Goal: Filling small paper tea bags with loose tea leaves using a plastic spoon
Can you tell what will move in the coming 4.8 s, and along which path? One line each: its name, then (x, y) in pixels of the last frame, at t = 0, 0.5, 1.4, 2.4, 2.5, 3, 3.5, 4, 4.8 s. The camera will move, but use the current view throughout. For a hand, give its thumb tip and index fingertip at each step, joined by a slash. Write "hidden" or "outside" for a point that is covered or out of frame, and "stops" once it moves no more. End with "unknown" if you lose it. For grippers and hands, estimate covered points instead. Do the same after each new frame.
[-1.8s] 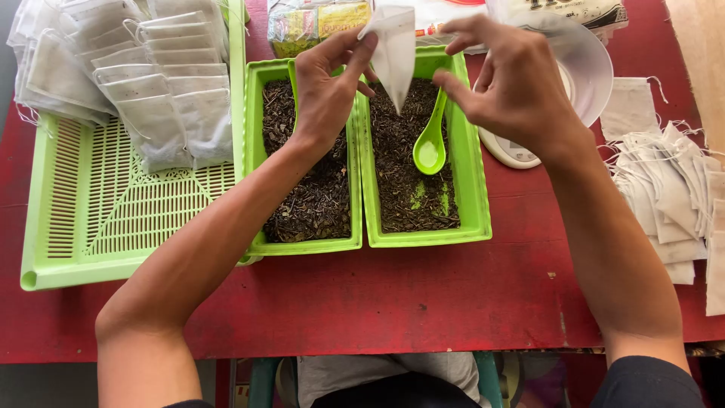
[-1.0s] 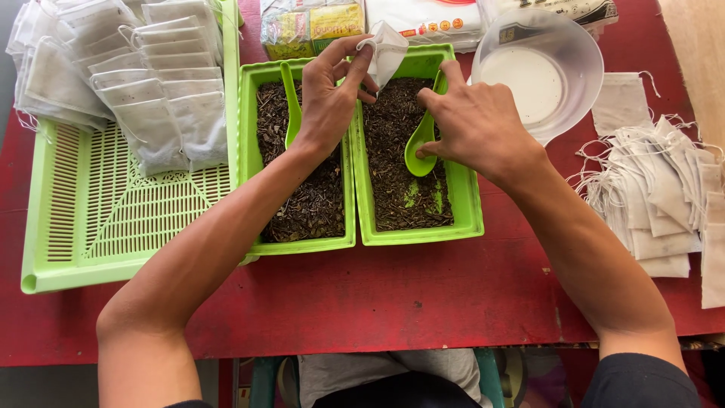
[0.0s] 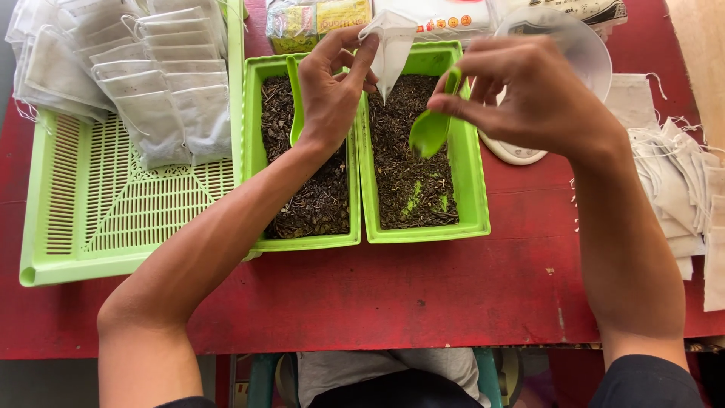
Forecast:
white paper tea bag: (391, 50) (389, 47) (393, 63) (402, 73) (403, 72) (403, 76) (405, 82) stops
green plastic spoon: (433, 122) (442, 88) (434, 90) (472, 27) (476, 17) (469, 21) (462, 24) (460, 29) (469, 26)
left hand: (375, 45)/(373, 31) (371, 43)/(374, 36) (381, 49)/(383, 46) (395, 60)/(386, 52) (394, 61)/(388, 54) (394, 60)/(392, 54) (398, 64)/(398, 61) (399, 68)/(400, 67) (397, 66)/(399, 67)
right hand: (431, 111)/(449, 98) (432, 71)/(455, 62) (432, 79)/(446, 75) outside/(515, 8) outside/(524, 4) outside outside (493, 8)/outside outside/(499, 6)

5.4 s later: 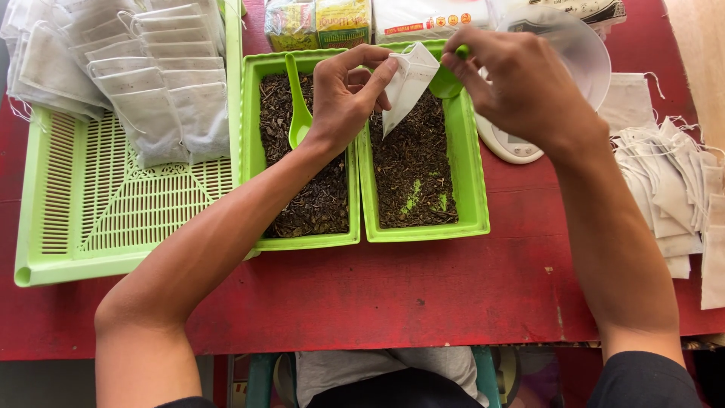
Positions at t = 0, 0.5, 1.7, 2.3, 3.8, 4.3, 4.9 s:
white paper tea bag: (409, 83) (383, 66) (376, 48) (380, 56) (381, 52) (372, 43) (378, 48)
green plastic spoon: (449, 77) hidden (419, 93) (399, 114) (419, 80) (415, 77) (402, 89)
left hand: (398, 66)/(400, 65) (371, 39)/(376, 39) (355, 33)/(360, 31) (362, 37)/(366, 35) (363, 37)/(365, 35) (346, 33)/(348, 30) (355, 35)/(356, 37)
right hand: (448, 66)/(449, 56) (425, 94)/(396, 58) (422, 88)/(407, 86) (413, 127)/(391, 122) (428, 94)/(426, 75) (430, 70)/(433, 62) (414, 87)/(420, 82)

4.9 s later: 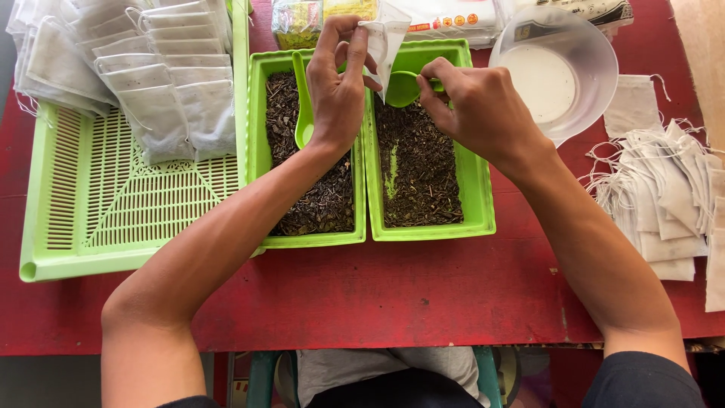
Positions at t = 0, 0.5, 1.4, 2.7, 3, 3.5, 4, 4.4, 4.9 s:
white paper tea bag: (386, 46) (386, 49) (392, 52) (393, 51) (390, 50) (405, 65) (413, 77) stops
green plastic spoon: (409, 87) (409, 85) (411, 93) (412, 100) (426, 107) (482, 32) (479, 37) (461, 42) (441, 48)
left hand: (364, 33)/(365, 35) (367, 33)/(369, 35) (373, 37)/(374, 35) (370, 39)/(374, 37) (368, 36)/(371, 34) (401, 53)/(397, 47) (413, 66)/(410, 53) (416, 68)/(411, 55) (413, 63)/(407, 53)
right hand: (422, 85)/(427, 81) (422, 80)/(426, 75) (418, 88)/(430, 83) (420, 95)/(428, 86) (449, 86)/(449, 82) outside/(540, 3) (515, 9)/(524, 11) (482, 35)/(491, 23) (449, 65)/(453, 47)

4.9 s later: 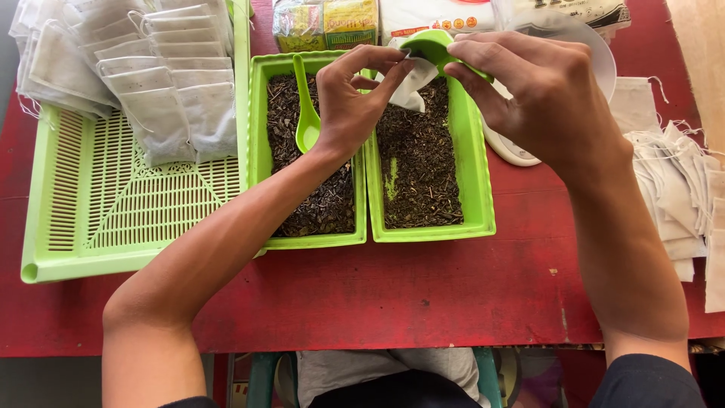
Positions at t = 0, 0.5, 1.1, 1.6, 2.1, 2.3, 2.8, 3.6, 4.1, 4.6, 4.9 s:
green plastic spoon: (439, 51) (454, 46) (429, 60) (477, 26) (455, 102) (448, 98) (453, 91) (441, 94) (469, 67) (469, 39) (458, 45)
left hand: (412, 66)/(406, 56) (416, 73)/(412, 63) (419, 71)/(411, 65) (400, 59)/(393, 56) (391, 55)/(382, 51) (393, 55)/(391, 41) (390, 54)/(390, 46) (398, 61)/(399, 52) (400, 58)/(395, 48) (412, 68)/(409, 55) (413, 68)/(410, 56)
right hand: (447, 68)/(451, 51) (473, 24)/(475, 23) (429, 79)/(431, 68) (511, 0)/(520, 1) (465, 70)/(467, 61) (463, 64)/(465, 61) (468, 57)/(469, 56) (453, 65)/(456, 64) (502, 25)/(504, 23) (510, 1)/(519, 5) (478, 22)/(482, 16)

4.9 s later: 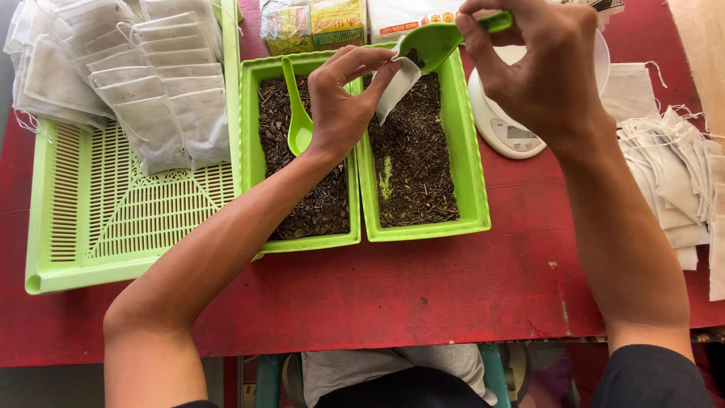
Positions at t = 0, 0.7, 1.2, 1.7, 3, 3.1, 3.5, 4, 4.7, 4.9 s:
white paper tea bag: (398, 83) (394, 69) (390, 66) (391, 67) (395, 75) (396, 76) (399, 78) (399, 71) (390, 65) (386, 61)
green plastic spoon: (441, 40) (458, 19) (417, 138) (397, 135) (449, 37) (449, 25) (432, 35) (463, 59) (429, 160) (426, 120)
left hand: (399, 65)/(395, 53) (382, 53)/(377, 43) (376, 47)/(371, 43) (378, 49)/(372, 43) (388, 58)/(388, 47) (388, 58)/(388, 49) (391, 59)/(391, 50) (386, 57)/(386, 48) (374, 48)/(374, 39) (370, 44)/(370, 36)
right hand: (459, 16)/(463, 10) outside (405, 110)/(407, 105) (388, 121)/(399, 104) outside outside (448, 24)/(459, 22) outside/(490, 36) (407, 126)/(412, 117) (417, 80)/(427, 73)

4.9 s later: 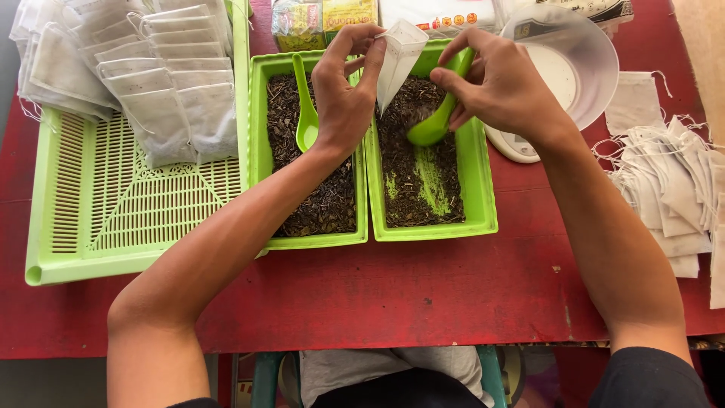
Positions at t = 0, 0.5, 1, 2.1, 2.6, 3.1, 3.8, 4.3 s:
white paper tea bag: (399, 60) (399, 62) (400, 65) (408, 76) (408, 75) (381, 68) (388, 59) (392, 61)
green plastic spoon: (436, 120) (435, 89) (447, 68) (470, 25) (449, 22) (465, 51) (447, 68) (437, 71)
left hand: (383, 43)/(383, 35) (386, 43)/(386, 36) (386, 47)/(385, 39) (405, 61)/(398, 53) (402, 62)/(401, 50) (359, 41)/(355, 35) (372, 37)/(369, 31) (376, 37)/(376, 32)
right hand: (428, 80)/(438, 74) (432, 86)/(425, 34) (451, 68)/(446, 35) (497, 12)/outside (471, 30)/(465, 15) (486, 33)/(479, 21) (456, 60)/(450, 40) (449, 64)/(443, 49)

